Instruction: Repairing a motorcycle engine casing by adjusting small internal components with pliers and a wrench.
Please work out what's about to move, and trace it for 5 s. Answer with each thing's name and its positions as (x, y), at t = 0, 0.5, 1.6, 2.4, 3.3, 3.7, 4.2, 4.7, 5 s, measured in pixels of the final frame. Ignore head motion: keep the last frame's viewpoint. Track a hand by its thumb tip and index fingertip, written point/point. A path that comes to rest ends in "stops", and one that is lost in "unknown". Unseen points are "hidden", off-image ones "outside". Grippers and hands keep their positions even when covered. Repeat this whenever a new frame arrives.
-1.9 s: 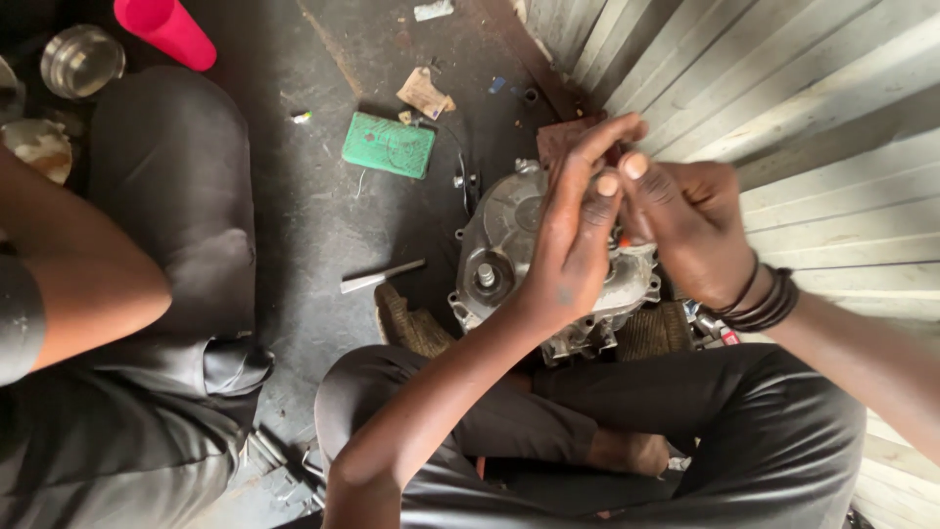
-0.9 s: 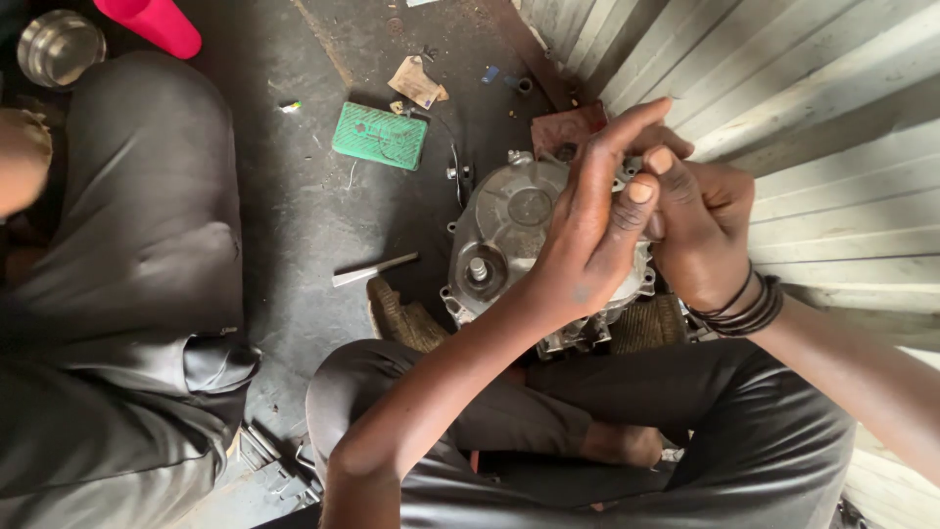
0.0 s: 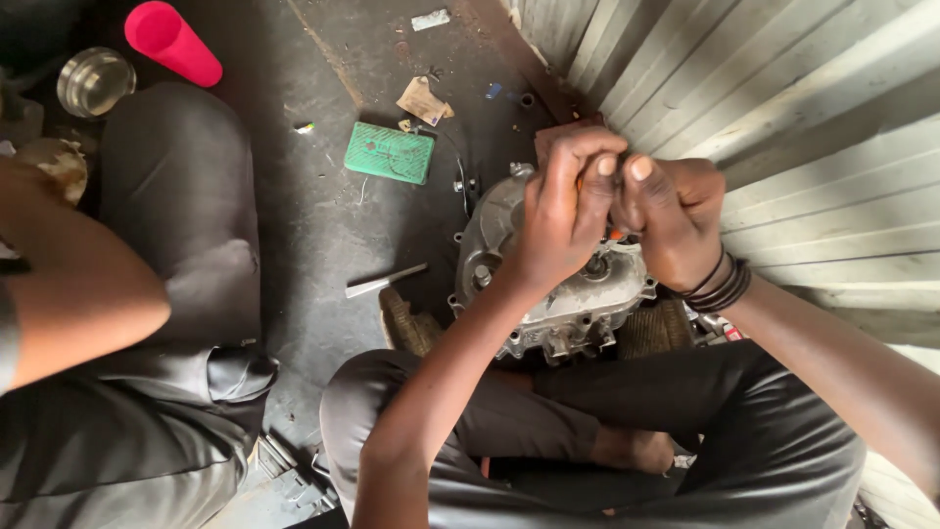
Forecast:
orange-handled pliers: (617, 234) (587, 225) (600, 202) (641, 218) (722, 447) (703, 523) outside stops
left hand: (605, 159)/(609, 142) (564, 125)/(584, 122) (575, 137)/(568, 102) (560, 277)/(581, 225) (540, 257)/(551, 238) (530, 246)/(535, 230) (605, 389)/(609, 374) outside (560, 340)/(549, 326)
right hand: (644, 167)/(643, 228) (632, 163)/(640, 221) (678, 105)/(668, 190) (802, 213)/(732, 254) (852, 455)/(820, 503) outside/(756, 524) (703, 523)/(719, 488) outside outside

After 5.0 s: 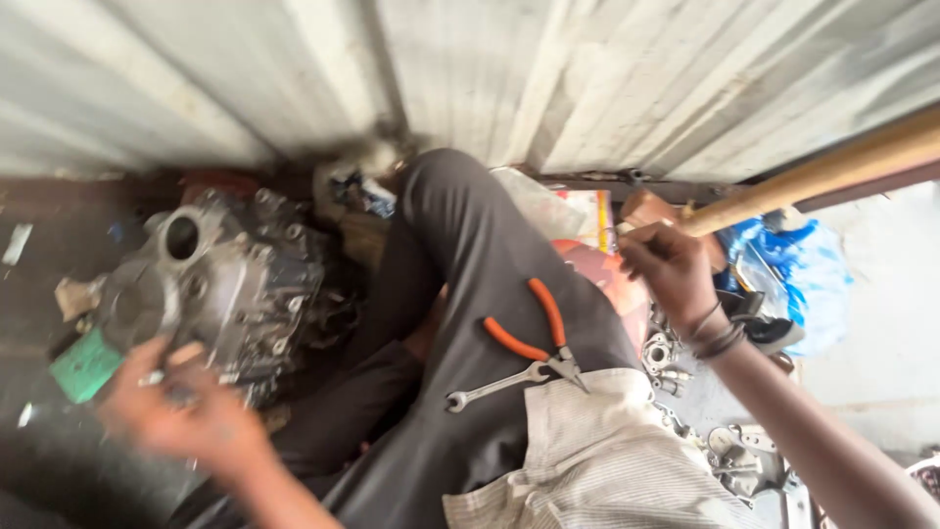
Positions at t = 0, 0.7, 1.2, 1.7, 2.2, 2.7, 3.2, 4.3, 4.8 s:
silver motorcycle engine casing: (209, 294) (209, 294) (209, 294) (209, 294) (243, 327) (244, 307) (248, 319) (233, 337) (207, 321)
left hand: (196, 355)/(180, 357) (102, 335)/(94, 330) (142, 350)/(145, 345) (191, 371)/(194, 365) (192, 379)/(195, 372) (170, 378)/(160, 377) (176, 440)/(156, 443) (201, 444)/(189, 442) (140, 420)/(135, 416)
right hand: (626, 249)/(621, 251) (619, 300)/(617, 303) (622, 291)/(620, 295) (410, 277)/(415, 269) (169, 266)/(171, 255) (204, 239)/(209, 238) (202, 251)/(211, 246) (134, 315)/(143, 293) (124, 283)/(148, 247)

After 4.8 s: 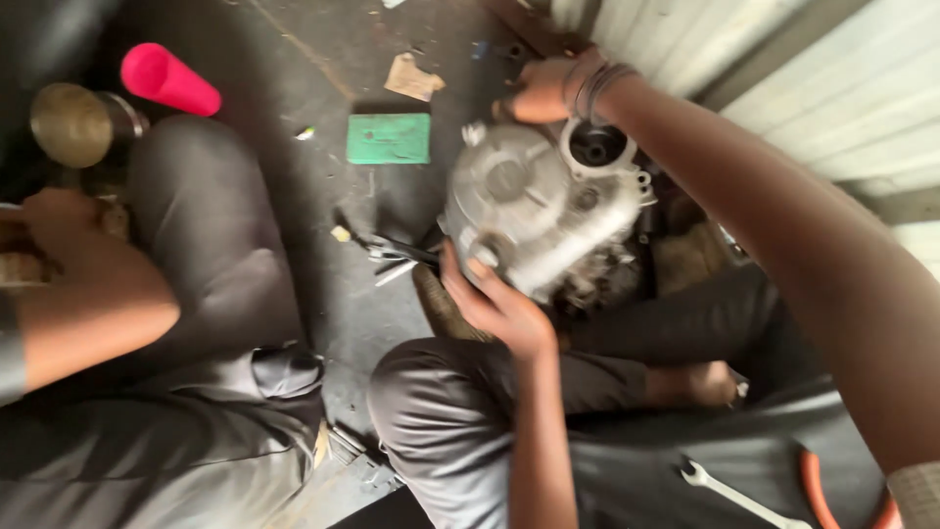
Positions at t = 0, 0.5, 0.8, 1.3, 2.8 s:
silver motorcycle engine casing: (543, 206) (577, 177) (580, 172) (533, 234) (635, 258)
left hand: (473, 260)/(450, 242) (458, 188)/(454, 174) (454, 206)/(440, 189) (414, 312)/(442, 307) (542, 272)/(529, 248)
right hand: (503, 107)/(529, 87) (597, 74)/(616, 86) (577, 64)/(594, 68) (471, 135)/(480, 94) (707, 175)/(713, 163)

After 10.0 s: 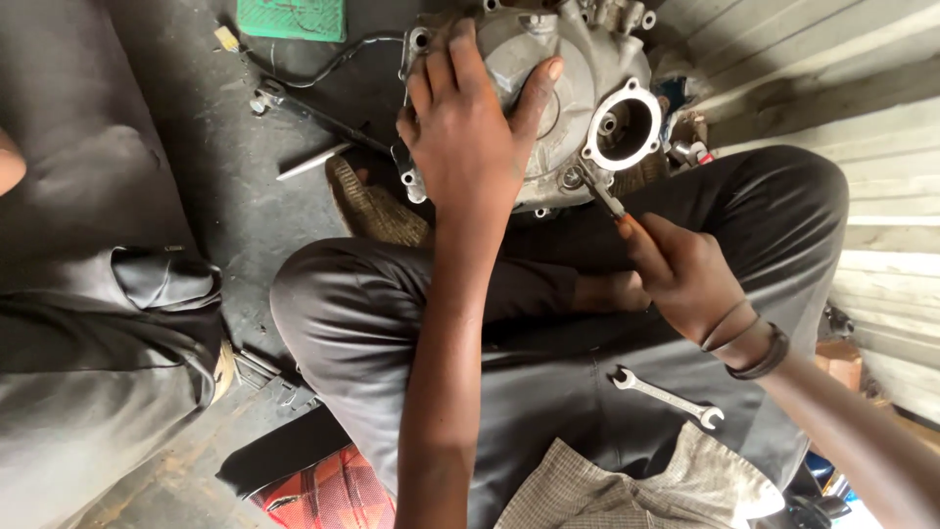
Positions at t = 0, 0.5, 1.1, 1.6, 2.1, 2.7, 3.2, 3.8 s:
right hand: (628, 236)/(643, 256) (622, 243)/(634, 263) (615, 247)/(627, 272) (614, 236)/(621, 265) (616, 231)/(623, 262) (625, 244)/(645, 263) (625, 232)/(644, 205) (625, 236)/(652, 234)

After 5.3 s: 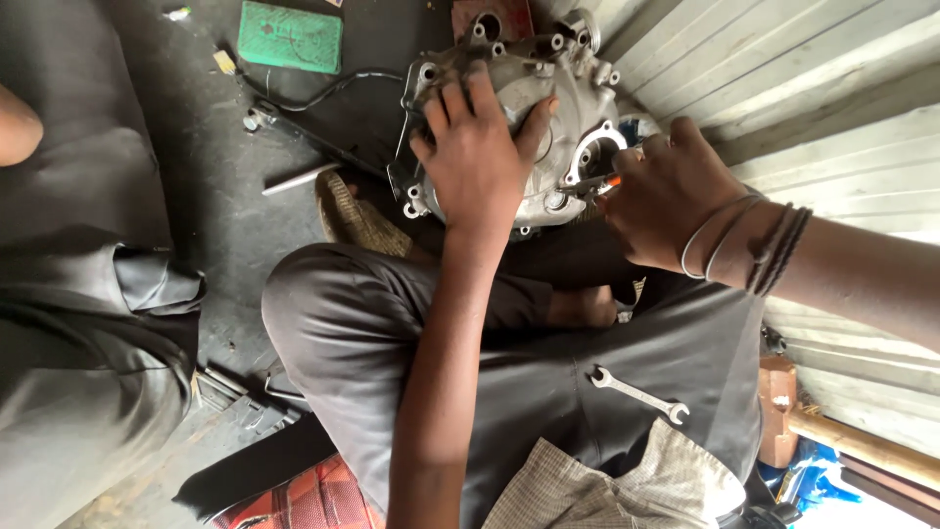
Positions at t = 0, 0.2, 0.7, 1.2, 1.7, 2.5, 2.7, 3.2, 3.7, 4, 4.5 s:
orange-handled pliers: (605, 182) (617, 193) (600, 218) (597, 224) (594, 231) (609, 229) (608, 222) (639, 323) (633, 241) (602, 199) (601, 196)
silver motorcycle engine casing: (521, 135) (518, 133) (515, 130) (520, 130) (515, 131) (537, 129) (533, 127) (527, 119) (517, 110) (511, 115) (510, 112)
left hand: (552, 104)/(473, 70) (547, 101)/(468, 69) (548, 97)/(467, 65) (554, 109)/(475, 71) (555, 115)/(476, 73) (561, 115)/(485, 71) (549, 102)/(471, 60) (531, 78)/(456, 47) (522, 74)/(449, 40) stops
right hand: (633, 233)/(638, 218) (628, 235)/(634, 211) (594, 240)/(629, 246) (615, 250)/(627, 246) (623, 255)/(633, 253) (645, 243)/(628, 219) (634, 245)/(613, 221) (661, 369)/(628, 348) (625, 262)/(608, 256) (613, 213)/(586, 229) (595, 215)/(577, 224)

